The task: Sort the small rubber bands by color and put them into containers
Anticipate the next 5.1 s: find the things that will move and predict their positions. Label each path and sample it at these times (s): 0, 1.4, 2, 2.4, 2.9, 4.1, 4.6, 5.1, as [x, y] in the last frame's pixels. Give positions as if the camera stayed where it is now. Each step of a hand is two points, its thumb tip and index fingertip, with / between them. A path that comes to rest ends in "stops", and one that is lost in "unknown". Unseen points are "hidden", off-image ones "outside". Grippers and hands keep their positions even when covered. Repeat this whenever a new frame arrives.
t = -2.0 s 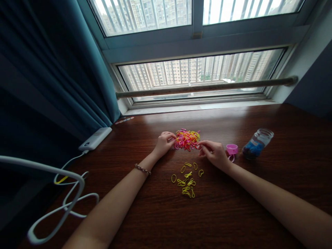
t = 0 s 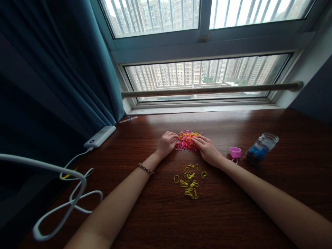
yellow rubber band: hidden hidden hidden [179, 136] [176, 136] [198, 167] [201, 188] [201, 188]
left hand: [177, 140]/[180, 139] [185, 146]/[193, 143] [182, 143]/[189, 141] [181, 138]/[178, 138] [180, 138]/[176, 138] [198, 167]/[197, 166] [184, 142]/[187, 141] [184, 144]/[189, 139]
right hand: [200, 148]/[190, 139] [203, 139]/[202, 137] [206, 136]/[204, 140] [206, 136]/[205, 143] [205, 137]/[205, 144] [207, 140]/[201, 138] [207, 141]/[199, 141] [209, 142]/[200, 140]

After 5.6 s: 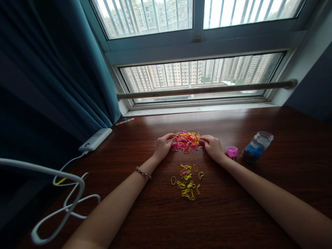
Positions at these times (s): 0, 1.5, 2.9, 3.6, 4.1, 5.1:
left hand: [175, 139]/[177, 136] [174, 137]/[174, 135] [174, 143]/[179, 143] [174, 144]/[183, 142] [176, 144]/[184, 142] [191, 155]/[193, 154]

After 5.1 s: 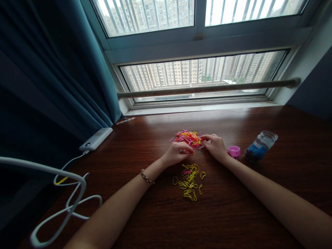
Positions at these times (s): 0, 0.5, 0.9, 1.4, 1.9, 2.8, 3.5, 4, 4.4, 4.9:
yellow rubber band: hidden hidden hidden [196, 143] [185, 166] hidden hidden hidden hidden hidden
yellow rubber band: hidden hidden hidden hidden hidden [199, 140] [193, 155] hidden hidden hidden
yellow rubber band: hidden hidden hidden hidden hidden hidden [181, 140] [187, 162] hidden hidden
left hand: [193, 155]/[195, 154] [194, 155]/[196, 149] [192, 151]/[194, 144] [180, 140]/[180, 140] [177, 138]/[178, 138] [191, 151]/[193, 144] [181, 141]/[182, 138] [188, 152]/[192, 153] [188, 148]/[191, 147] [185, 146]/[190, 144]
right hand: [203, 140]/[200, 138] [202, 141]/[198, 140] [206, 138]/[203, 137] [196, 144]/[195, 144] [190, 161]/[190, 164] [202, 140]/[199, 140] [194, 149]/[192, 150] [204, 143]/[200, 140] [203, 140]/[201, 139] [203, 137]/[203, 137]

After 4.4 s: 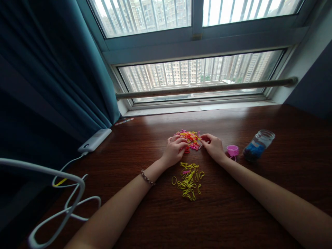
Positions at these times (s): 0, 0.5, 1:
yellow rubber band: hidden [200, 136] [188, 165]
left hand: [186, 148]/[190, 147] [184, 146]/[188, 144] [178, 140]/[179, 137]
right hand: [201, 140]/[200, 138] [201, 137]/[201, 137] [188, 163]/[188, 163]

